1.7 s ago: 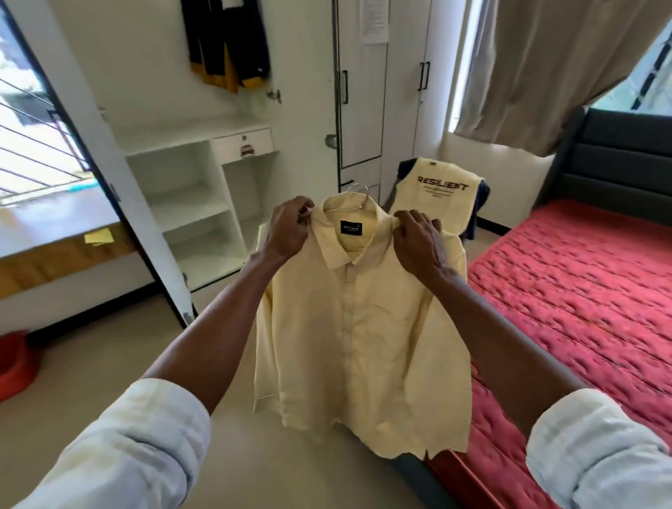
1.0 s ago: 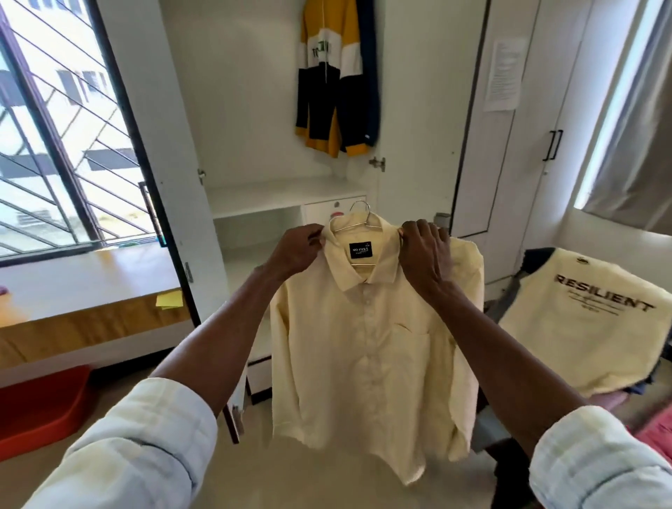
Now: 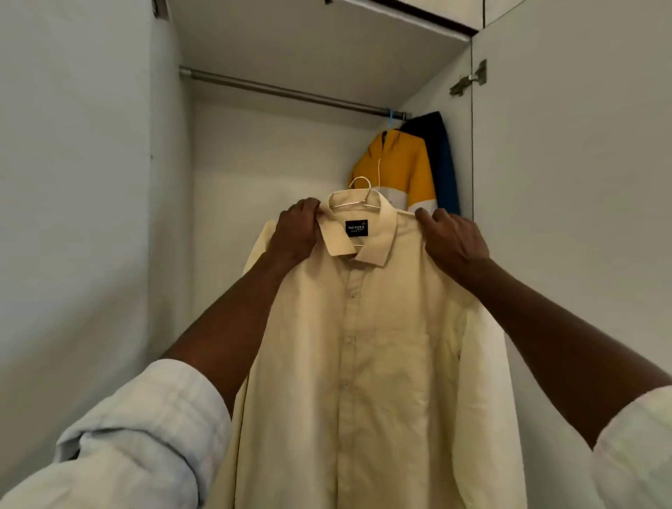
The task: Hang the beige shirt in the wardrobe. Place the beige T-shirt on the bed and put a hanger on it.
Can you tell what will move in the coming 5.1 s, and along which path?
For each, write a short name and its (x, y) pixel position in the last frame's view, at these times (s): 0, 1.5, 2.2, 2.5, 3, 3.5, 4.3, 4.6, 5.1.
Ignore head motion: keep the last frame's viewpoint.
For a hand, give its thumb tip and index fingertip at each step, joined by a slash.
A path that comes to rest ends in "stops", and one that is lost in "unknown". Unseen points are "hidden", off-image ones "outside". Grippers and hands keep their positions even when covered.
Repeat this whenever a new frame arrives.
beige button-up shirt on hanger: (362, 373) (387, 218) (383, 227) (381, 241) (381, 238) (381, 238) hidden hidden hidden
left hand: (313, 216)/(314, 212) (371, 174)/(374, 152) (365, 187)/(365, 165) (363, 214)/(365, 198) (359, 287)/(361, 275) (408, 430)/(411, 418) outside outside outside
right hand: (423, 228)/(422, 210) (397, 126)/(400, 127) (389, 152)/(396, 139) (379, 207)/(384, 198) (387, 294)/(386, 281) (442, 446)/(434, 429) outside outside outside

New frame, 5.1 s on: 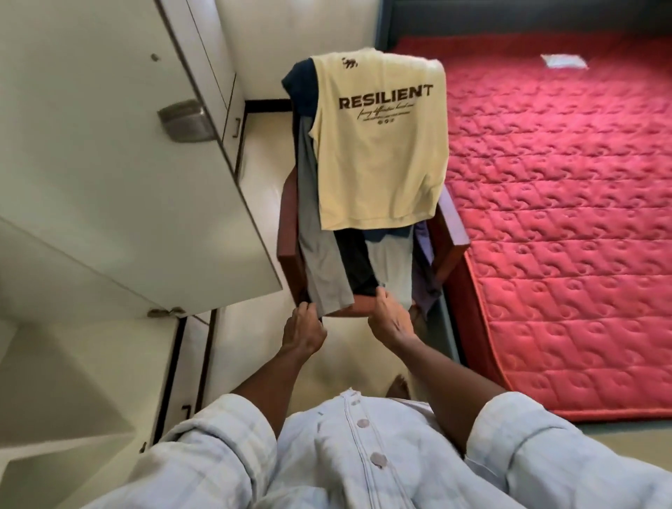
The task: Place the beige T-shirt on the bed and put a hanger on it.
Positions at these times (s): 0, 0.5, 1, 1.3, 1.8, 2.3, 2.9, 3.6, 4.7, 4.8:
beige sleeveless RESILIENT T-shirt: (380, 142) (380, 142) (381, 141) (379, 142) (378, 141) (379, 133) (392, 120) (401, 198) (530, 438) (585, 460)
left hand: (316, 321)/(315, 310) (360, 207)/(353, 192) (334, 63)/(332, 65) (321, 50)/(318, 55) (321, 44)/(322, 43) (351, 30)/(348, 44) (369, 10)/outside (431, 45)/(442, 35) (447, 371)/(444, 354) (524, 403)/(525, 379)
right hand: (382, 312)/(378, 299) (436, 201)/(434, 185) (390, 96)/(391, 72) (380, 96)/(380, 63) (381, 95)/(381, 62) (379, 97)/(380, 63) (417, 46)/(428, 19) (420, 150)/(411, 123) outside outside

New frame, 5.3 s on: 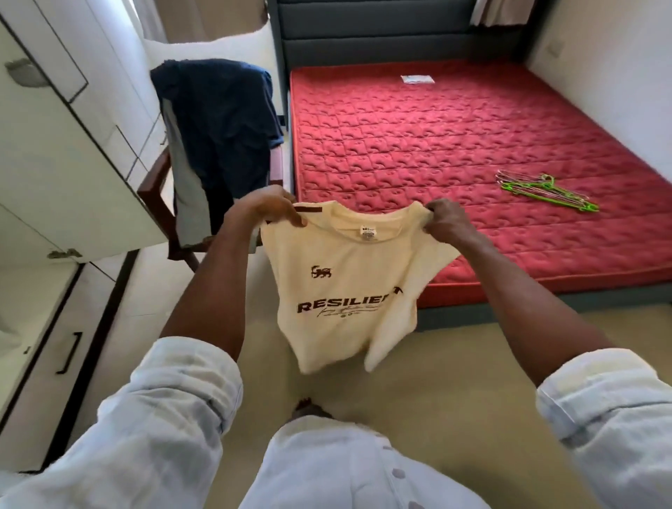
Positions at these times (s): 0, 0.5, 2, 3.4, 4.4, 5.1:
beige sleeveless RESILIENT T-shirt: (352, 285) (459, 259) (503, 201) (467, 230) stops
thin wire hanger: (544, 187) (544, 187) (544, 187) (544, 187) (535, 189) (531, 180)
left hand: (303, 224)/(299, 219) (404, 199)/(401, 201) (447, 165)/(446, 168) (455, 213)/(446, 206) (557, 217)/(544, 204) (555, 218)/(543, 206)
right hand: (430, 228)/(423, 219) (532, 210)/(521, 209) (531, 160)/(524, 162) (481, 211)/(478, 201) (569, 195)/(567, 194) (571, 178)/(566, 176)

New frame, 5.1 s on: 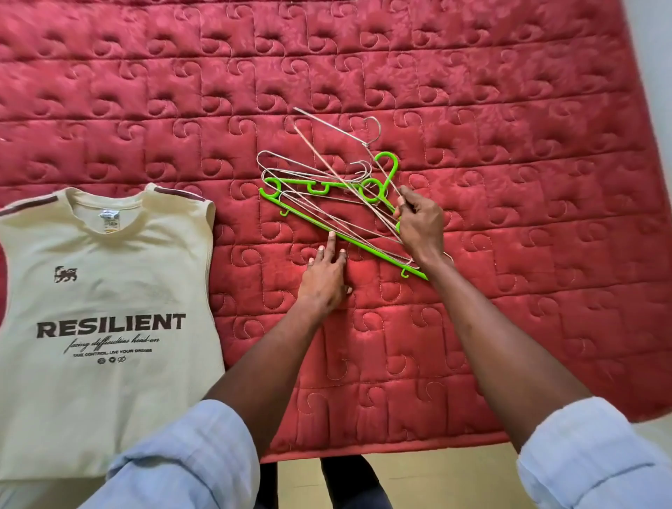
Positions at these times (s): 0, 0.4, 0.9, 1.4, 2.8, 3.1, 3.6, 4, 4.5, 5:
beige sleeveless RESILIENT T-shirt: (108, 336) (108, 336) (108, 336) (108, 336) (104, 321) (99, 320) (105, 323) (101, 324) (87, 325) (92, 327)
thin wire hanger: (352, 168) (306, 234) (135, 270) (4, 249) (126, 198) (116, 193) (123, 189) (123, 190) (113, 196) (88, 191)
left hand: (349, 289)/(343, 248) (282, 249)/(258, 206) (127, 239)/(139, 245) outside/(2, 223) (131, 170)/(128, 189) (118, 173)/(122, 172) (57, 217)/(59, 219) (47, 204)/(57, 207) (29, 188)/(39, 194) (28, 213)/(28, 197)
right hand: (402, 199)/(399, 188) (358, 242)/(343, 238) (240, 250)/(233, 262) (139, 231)/(144, 233) (139, 194)/(146, 190) (129, 180)/(127, 192) (128, 170)/(140, 188) (135, 179)/(138, 193) (116, 186)/(124, 199) (107, 181)/(120, 175)

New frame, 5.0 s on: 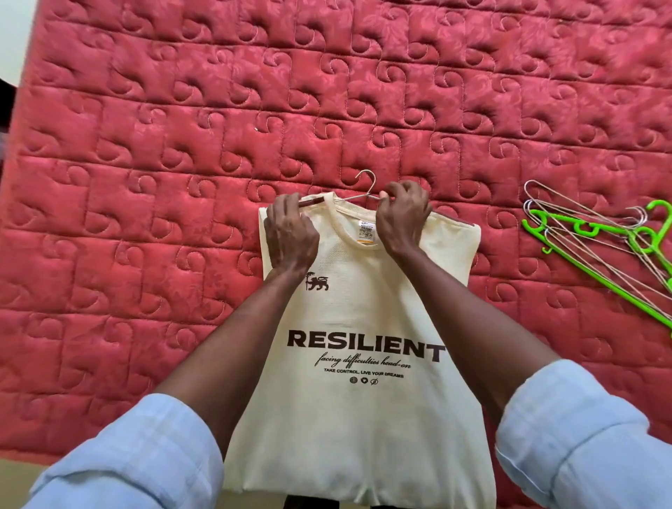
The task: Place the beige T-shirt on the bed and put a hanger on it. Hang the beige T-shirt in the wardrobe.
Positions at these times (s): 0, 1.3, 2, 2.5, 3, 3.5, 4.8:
beige sleeveless RESILIENT T-shirt: (364, 348) (359, 348) (365, 352) (366, 371) outside hidden hidden
thin wire hanger: (362, 202) (367, 204) (367, 199) (370, 196) outside hidden hidden
left hand: (302, 217)/(298, 199) (308, 326)/(301, 298) (341, 271)/(317, 210) (305, 221)/(289, 175) outside unknown
right hand: (386, 194)/(388, 188) (392, 322)/(397, 306) (384, 196)/(379, 195) (394, 197)/(379, 195) outside unknown

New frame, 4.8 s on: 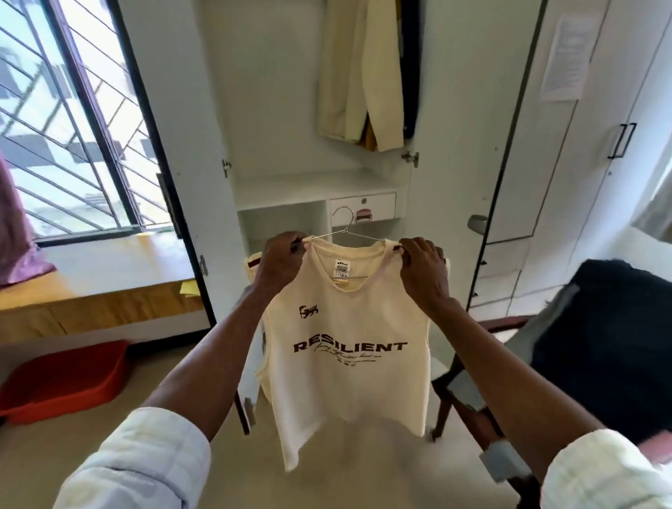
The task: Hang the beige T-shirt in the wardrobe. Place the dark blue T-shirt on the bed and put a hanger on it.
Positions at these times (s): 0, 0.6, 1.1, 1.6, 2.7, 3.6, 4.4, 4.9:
beige sleeveless RESILIENT T-shirt: (349, 341) (334, 186) (314, 89) (328, 64) (343, 55) (332, 77) hidden hidden
thin wire hanger: (346, 233) (326, 83) outside outside outside hidden hidden hidden
left hand: (304, 245)/(305, 243) (297, 95)/(298, 97) (303, 16)/outside (331, 10)/outside (347, 11)/outside (338, 146)/(340, 149) (418, 354)/(417, 359) (471, 361)/(473, 361)
right hand: (409, 253)/(402, 246) (377, 101)/(374, 93) outside outside outside (356, 147)/(355, 141) (453, 371)/(451, 367) (506, 393)/(506, 390)

